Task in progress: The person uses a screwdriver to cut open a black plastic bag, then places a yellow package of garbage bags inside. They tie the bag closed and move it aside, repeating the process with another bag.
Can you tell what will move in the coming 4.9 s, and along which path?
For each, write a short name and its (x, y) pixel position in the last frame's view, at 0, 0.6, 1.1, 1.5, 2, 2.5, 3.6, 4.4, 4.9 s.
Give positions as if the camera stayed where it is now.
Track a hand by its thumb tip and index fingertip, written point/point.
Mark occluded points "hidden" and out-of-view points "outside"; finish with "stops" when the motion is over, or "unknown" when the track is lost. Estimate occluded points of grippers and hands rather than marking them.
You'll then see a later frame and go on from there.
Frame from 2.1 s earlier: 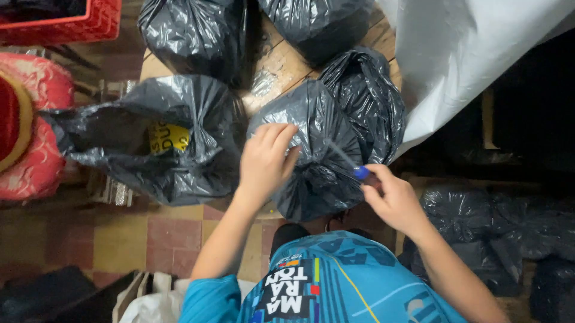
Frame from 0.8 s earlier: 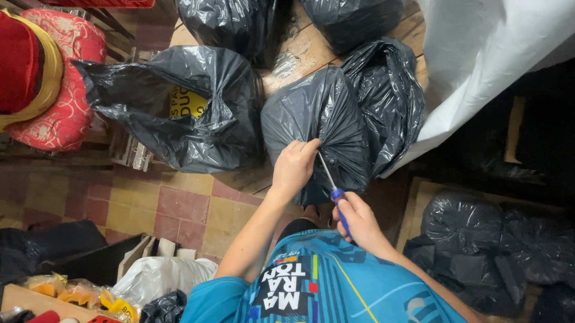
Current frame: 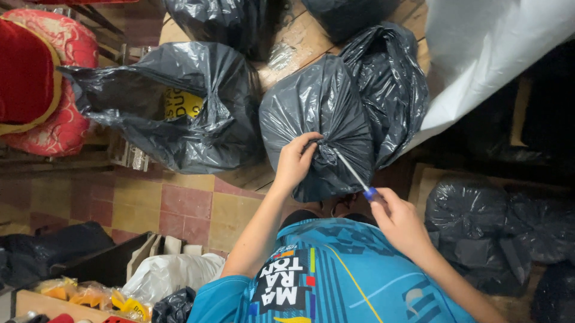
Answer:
blue-handled screwdriver: (366, 188) (358, 186) (353, 185) (346, 187) (327, 185) (322, 176) (344, 190) (331, 188) (328, 189)
left hand: (315, 144)/(321, 135) (316, 142)/(323, 136) (315, 143)/(323, 137) (314, 147)/(321, 141) (307, 142)/(314, 137) (303, 143)/(305, 136) (311, 150)/(318, 138) (310, 148)/(315, 138) (305, 146)/(309, 138)
right hand: (376, 205)/(371, 195) (367, 200)/(365, 191) (361, 199)/(360, 190) (352, 201)/(351, 193) (332, 196)/(323, 195) (325, 186)/(318, 189) (354, 204)/(346, 201) (337, 201)/(330, 200) (335, 204)/(326, 201)

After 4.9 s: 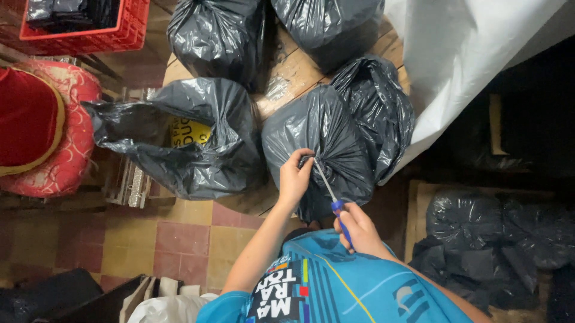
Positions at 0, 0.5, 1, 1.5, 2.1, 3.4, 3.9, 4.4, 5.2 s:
blue-handled screwdriver: (334, 200) (340, 203) (330, 202) (326, 194) (356, 192) hidden hidden hidden hidden
left hand: (310, 161)/(313, 153) (315, 165)/(320, 155) (309, 168)/(315, 158) (309, 167)/(317, 154) (319, 171)/(322, 160) (319, 164)/(314, 157) unknown
right hand: (343, 213)/(334, 212) (346, 215)/(338, 214) (337, 214)/(330, 213) (331, 205)/(324, 208) (369, 199)/(361, 200) (319, 146)/(323, 143) unknown

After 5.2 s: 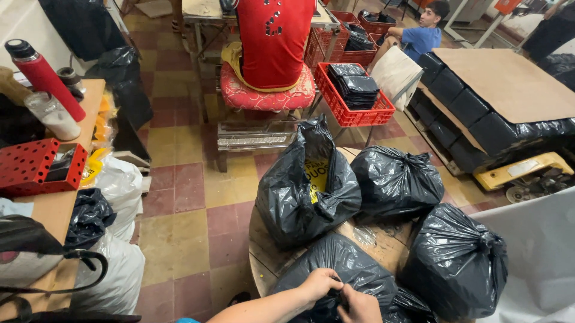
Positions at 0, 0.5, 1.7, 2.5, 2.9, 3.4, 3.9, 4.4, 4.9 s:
left hand: (341, 287)/(340, 285) (344, 286)/(341, 284) (342, 298)/(339, 294) (344, 303)/(348, 299) (344, 308)/(342, 300) (345, 301)/(338, 301) (342, 300)/(347, 299) (346, 298)/(349, 294) (342, 298)/(329, 292)
right hand: (339, 308)/(342, 292) (337, 303)/(346, 302) (345, 304)/(345, 295) (346, 310)/(350, 307) (345, 308)/(350, 307) (341, 309)/(345, 302) (350, 309)/(351, 303) (338, 315)/(347, 312) (343, 306)/(349, 308)

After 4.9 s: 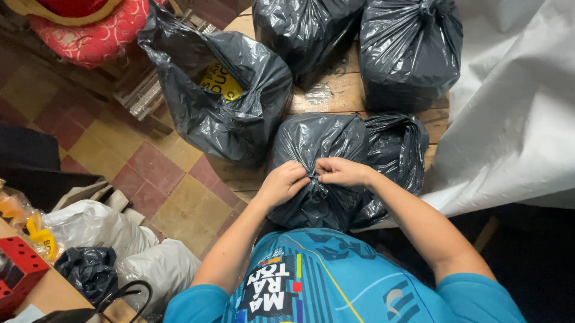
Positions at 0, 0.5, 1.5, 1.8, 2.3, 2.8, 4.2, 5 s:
blue-handled screwdriver: hidden hidden hidden (370, 172) (377, 163) (344, 224) (319, 211) (330, 224)
left hand: (311, 179)/(299, 182) (316, 184)/(315, 173) (317, 182)/(318, 173) (315, 186)/(317, 171) (315, 180)/(322, 172) (318, 176)/(322, 170) (315, 180)/(321, 169) (316, 177)/(324, 173)
right hand: (320, 180)/(326, 177) (320, 178)/(319, 172) (334, 170)/(333, 167) (370, 177)/(377, 172) (381, 175)/(388, 171) (353, 243)/(350, 220) (321, 224)/(323, 204) (332, 243)/(333, 223)

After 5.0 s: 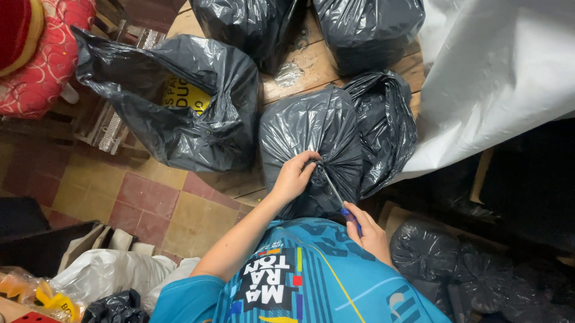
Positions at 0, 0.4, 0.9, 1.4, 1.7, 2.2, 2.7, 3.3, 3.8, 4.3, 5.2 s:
blue-handled screwdriver: (342, 205) (340, 207) (336, 204) (331, 197) (331, 193) (400, 190) (363, 133) stops
left hand: (313, 163)/(321, 156) (313, 164)/(321, 157) (315, 166)/(318, 157) (312, 165)/(318, 153) (317, 168)/(310, 147) (307, 159)/(307, 151) (314, 164)/(311, 154) (312, 167)/(312, 162) (314, 168)/(317, 159) (323, 163)/(314, 164) (313, 162)/(313, 162)
right hand: (349, 223)/(345, 204) (347, 222)/(341, 203) (342, 219)/(338, 200) (337, 214)/(334, 195) (337, 206)/(331, 187) (413, 206)/(405, 189) (360, 137)/(362, 130) (322, 169)/(324, 162) (319, 162)/(321, 159) (320, 158)/(317, 156) (318, 157)/(320, 153)

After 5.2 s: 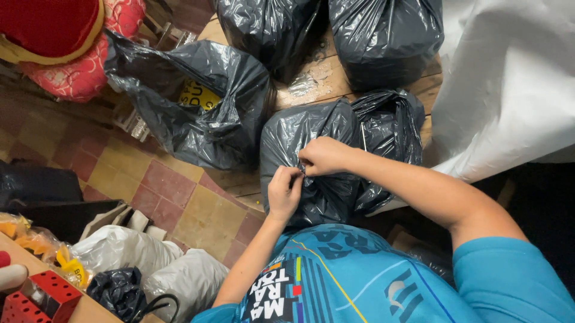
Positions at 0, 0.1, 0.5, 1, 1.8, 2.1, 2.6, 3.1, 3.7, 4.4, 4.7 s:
blue-handled screwdriver: (364, 148) (364, 148) (367, 154) (374, 150) (321, 216) (318, 217) (309, 213) (319, 222) (313, 218) (304, 212) (302, 193)
left hand: (301, 173)/(300, 173) (301, 174)/(300, 173) (301, 180)/(303, 170) (302, 178)/(306, 166) (301, 175)/(307, 168) (301, 175)/(307, 168) (300, 175)/(303, 168) (295, 169)/(303, 164) (299, 170)/(309, 166) (296, 172)/(304, 163) (295, 174)/(294, 153)
right hand: (308, 169)/(312, 165) (308, 167)/(310, 167) (364, 155)/(373, 149) (368, 156)/(380, 150) (330, 237)/(323, 214) (325, 237)/(320, 215) (311, 235)/(310, 209) (322, 247)/(319, 223) (315, 238)/(312, 213) (305, 230)/(306, 204) (305, 211)/(304, 188)

